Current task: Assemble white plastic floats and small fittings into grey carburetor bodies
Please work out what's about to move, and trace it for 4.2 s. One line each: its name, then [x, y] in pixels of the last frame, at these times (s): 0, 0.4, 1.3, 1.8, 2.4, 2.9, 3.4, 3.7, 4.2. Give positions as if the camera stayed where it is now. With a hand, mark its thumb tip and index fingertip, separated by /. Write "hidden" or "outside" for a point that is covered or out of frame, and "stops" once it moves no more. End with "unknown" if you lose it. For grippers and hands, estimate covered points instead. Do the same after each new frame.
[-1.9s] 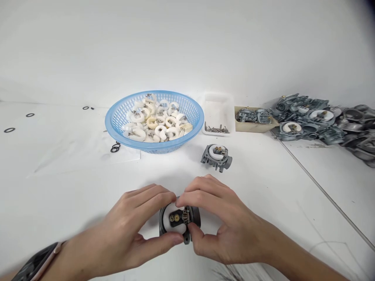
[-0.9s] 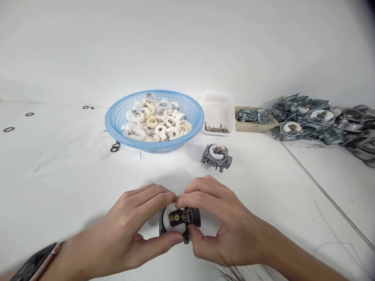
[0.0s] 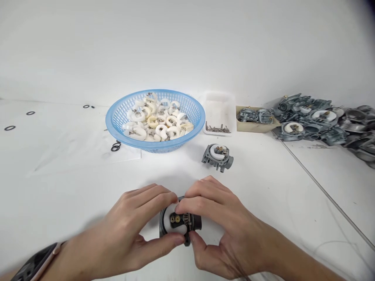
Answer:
left hand: [176, 225]/[181, 213] [176, 225]/[180, 212] [181, 231]/[180, 214] stops

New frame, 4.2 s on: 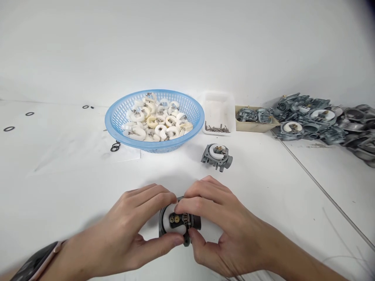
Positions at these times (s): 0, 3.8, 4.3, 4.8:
grey carburetor body with white float: [179, 221] [337, 139] [317, 142] [322, 145]
right hand: [195, 224]/[178, 218] [316, 134]/[317, 128] [311, 138]/[316, 134] [302, 125]/[308, 118]

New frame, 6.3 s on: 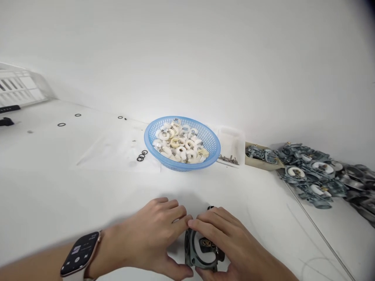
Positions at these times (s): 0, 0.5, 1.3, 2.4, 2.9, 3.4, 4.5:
grey carburetor body with white float: [203, 248] [194, 254] stops
left hand: [189, 274]/[184, 234] [183, 255]/[189, 232] [207, 266]/[203, 229] [203, 252]/[213, 237] [200, 251]/[212, 237] [200, 254]/[210, 237] [198, 253]/[207, 239]
right hand: [195, 265]/[187, 225] [221, 252]/[214, 237] [219, 252]/[210, 245] [222, 251]/[209, 242] [224, 254]/[209, 248] [222, 250]/[208, 245] [223, 247]/[209, 239]

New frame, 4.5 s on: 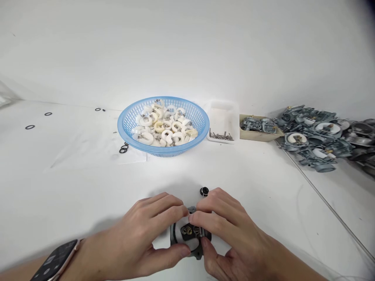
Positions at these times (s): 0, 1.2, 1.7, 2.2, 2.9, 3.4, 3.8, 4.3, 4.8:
right hand: [211, 230]/[190, 226] [211, 230]/[190, 225] [210, 230]/[190, 227] [210, 229]/[190, 222] [212, 230]/[191, 230] [212, 235]/[191, 229] [211, 231]/[192, 227] [213, 241]/[192, 234] [213, 241]/[192, 236]

